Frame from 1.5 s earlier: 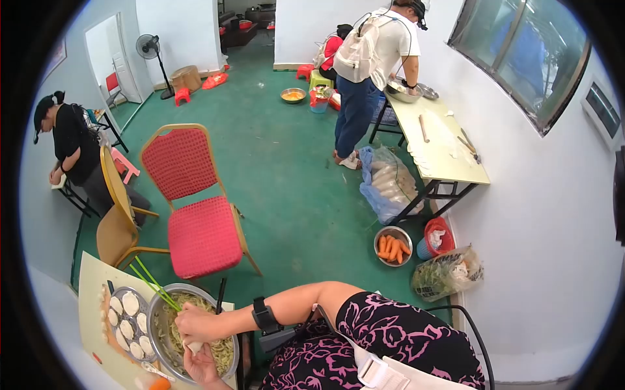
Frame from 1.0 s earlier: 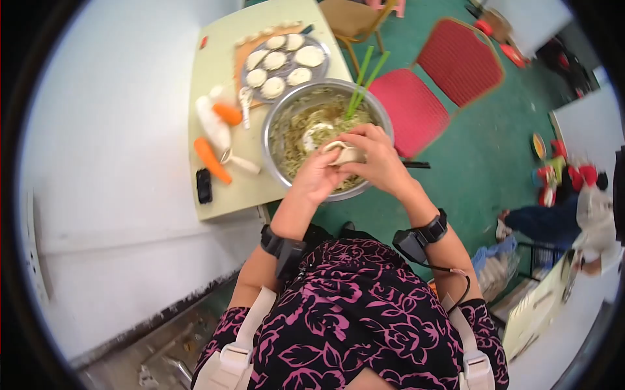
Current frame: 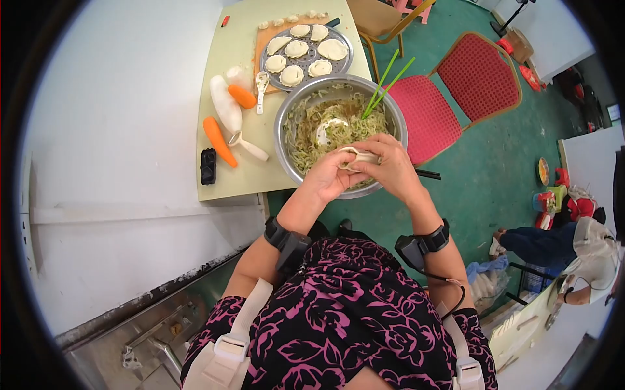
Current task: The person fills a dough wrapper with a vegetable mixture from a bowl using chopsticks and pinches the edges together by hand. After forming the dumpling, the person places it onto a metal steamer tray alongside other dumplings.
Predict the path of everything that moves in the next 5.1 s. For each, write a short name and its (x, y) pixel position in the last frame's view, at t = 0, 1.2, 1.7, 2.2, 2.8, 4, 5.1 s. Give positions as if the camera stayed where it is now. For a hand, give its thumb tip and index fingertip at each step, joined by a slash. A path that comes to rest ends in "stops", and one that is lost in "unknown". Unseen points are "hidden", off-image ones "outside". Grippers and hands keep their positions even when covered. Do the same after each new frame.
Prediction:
white dough dumpling with vegetable filling: (358, 159) (353, 167) (355, 159) (349, 162) (357, 162) (349, 163) (342, 161)
left hand: (353, 155)/(364, 147) (346, 156)/(367, 155) (333, 144)/(359, 140) (334, 148)/(360, 146) (340, 151)/(365, 148) (345, 160)/(365, 153) (308, 127)/(366, 140)
right hand: (359, 164)/(358, 147) (363, 172)/(358, 157) (360, 168)/(359, 146) (354, 170)/(351, 154) (358, 169)/(358, 146) (352, 167)/(348, 157) (348, 165)/(345, 157)

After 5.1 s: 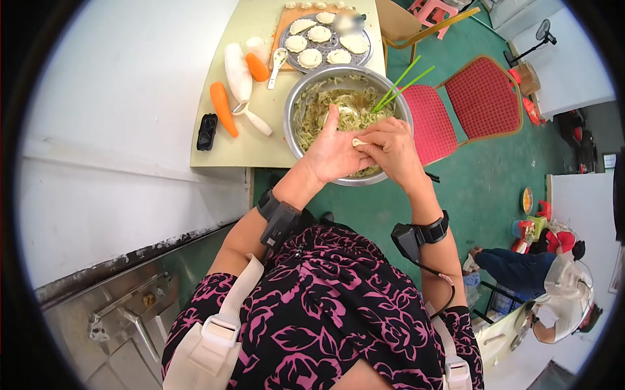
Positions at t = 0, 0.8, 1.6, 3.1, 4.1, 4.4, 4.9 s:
white dough dumpling with vegetable filling: (359, 143) (351, 134) (368, 138) (374, 163) (383, 161) (380, 156) (379, 158)
left hand: (331, 105)/(385, 129) (315, 106)/(376, 116) (342, 123)/(368, 124) (360, 147)/(384, 151) (376, 164)/(383, 150) (375, 158)/(381, 148) (377, 159)/(381, 147)
right hand: (365, 148)/(363, 140) (356, 143)/(354, 133) (379, 163)/(400, 128) (387, 172)/(393, 149) (388, 171)/(396, 145) (388, 166)/(392, 146) (394, 162)/(393, 150)

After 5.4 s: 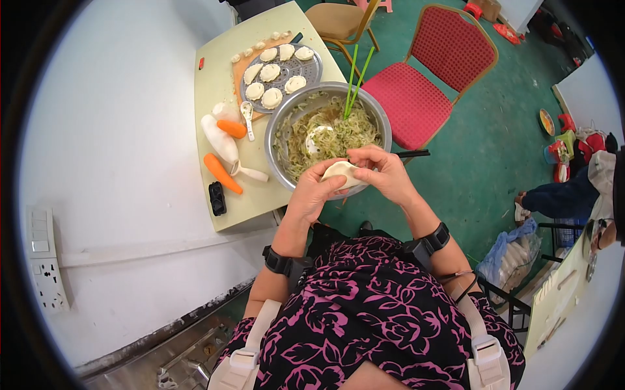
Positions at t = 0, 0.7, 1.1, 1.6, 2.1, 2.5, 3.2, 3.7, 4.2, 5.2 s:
white dough dumpling with vegetable filling: (343, 174) (354, 177) (348, 170) (352, 173) (353, 179) (359, 174) (359, 176) (358, 179) (353, 181) (350, 169)
left hand: (344, 178)/(345, 162) (351, 178)/(354, 166) (330, 157)/(344, 161) (337, 162)/(343, 164) (343, 163)/(347, 166) (341, 163)/(351, 169) (344, 166)/(347, 167) (345, 163)/(347, 166) (342, 166)/(343, 170) (348, 167)/(352, 158)
right hand: (355, 166)/(350, 159) (358, 163)/(355, 160) (355, 165)/(352, 157) (356, 170)/(350, 168) (353, 178)/(350, 176) (362, 169)/(358, 168) (365, 161)/(356, 164) (358, 166)/(353, 169) (354, 168)/(349, 170) (350, 152)/(349, 156)

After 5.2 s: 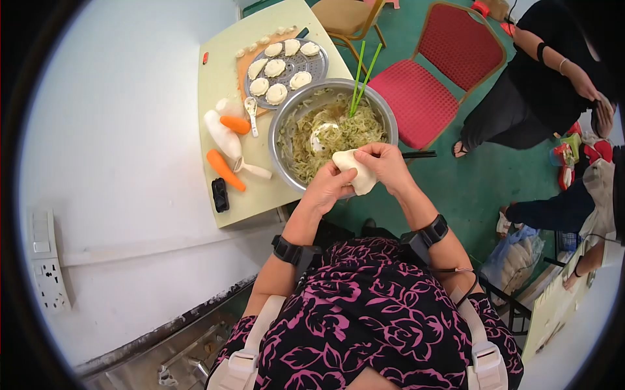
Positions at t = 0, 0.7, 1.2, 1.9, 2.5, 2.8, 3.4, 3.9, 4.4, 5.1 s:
white dough dumpling with vegetable filling: (355, 170) (357, 184) (346, 163) (351, 175) (341, 163) (342, 165) (333, 157) (331, 151) stops
left hand: (353, 167)/(358, 158) (360, 183)/(361, 171) (344, 161)/(347, 153) (354, 176)/(354, 166) (339, 162)/(342, 153) (345, 165)/(347, 155) (330, 157)/(332, 147) (327, 156)/(329, 145) stops
right hand: (356, 152)/(355, 155) (345, 155)/(342, 159) (361, 149)/(363, 156) (349, 152)/(351, 156) (359, 150)/(359, 163) (353, 154)/(354, 155) (363, 137)/(355, 150) (354, 154)/(356, 174) (356, 155)/(354, 176) (354, 151)/(350, 167)

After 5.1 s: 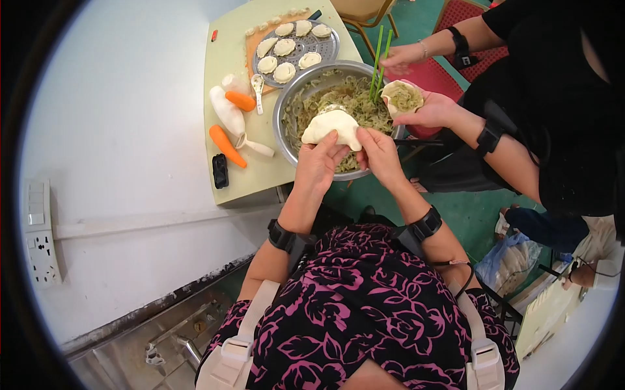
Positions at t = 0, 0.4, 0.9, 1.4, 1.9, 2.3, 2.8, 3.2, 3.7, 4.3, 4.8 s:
white dough dumpling with vegetable filling: (333, 128) (336, 128) (335, 127) (342, 131) (345, 133) (340, 131) (342, 136) (341, 137) (351, 145) stops
left hand: (334, 132)/(334, 121) (328, 128)/(336, 122) (338, 131)/(336, 120) (340, 132)/(342, 122) (347, 138)/(348, 126) (339, 129)/(340, 119) (343, 135)/(345, 125) (335, 131)/(337, 122) (345, 139)/(346, 131) (341, 135)/(344, 125) (347, 137)/(349, 130)
right hand: (360, 131)/(355, 147) (356, 140)/(358, 149) (354, 135)/(361, 147) (372, 139)/(370, 155) (367, 139)/(371, 151) (366, 143)/(368, 158) (361, 139)/(369, 148) (364, 146)/(366, 160) (362, 145)/(372, 158) (371, 145)/(375, 158) (364, 144)/(373, 155)

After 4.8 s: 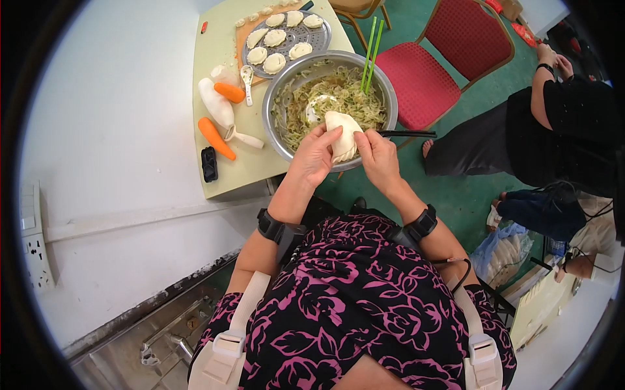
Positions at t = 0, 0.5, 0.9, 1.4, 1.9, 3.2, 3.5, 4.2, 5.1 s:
white dough dumpling with vegetable filling: (343, 135) (345, 135) (347, 131) (348, 136) (345, 139) (345, 140) (346, 140) (344, 143) (345, 149)
left hand: (339, 127)/(341, 120) (339, 125)/(347, 123) (345, 127)/(347, 114) (341, 130)/(345, 118) (343, 135)/(346, 118) (344, 130)/(354, 121) (348, 133)/(355, 121) (342, 135)/(349, 126) (344, 138)/(352, 132)

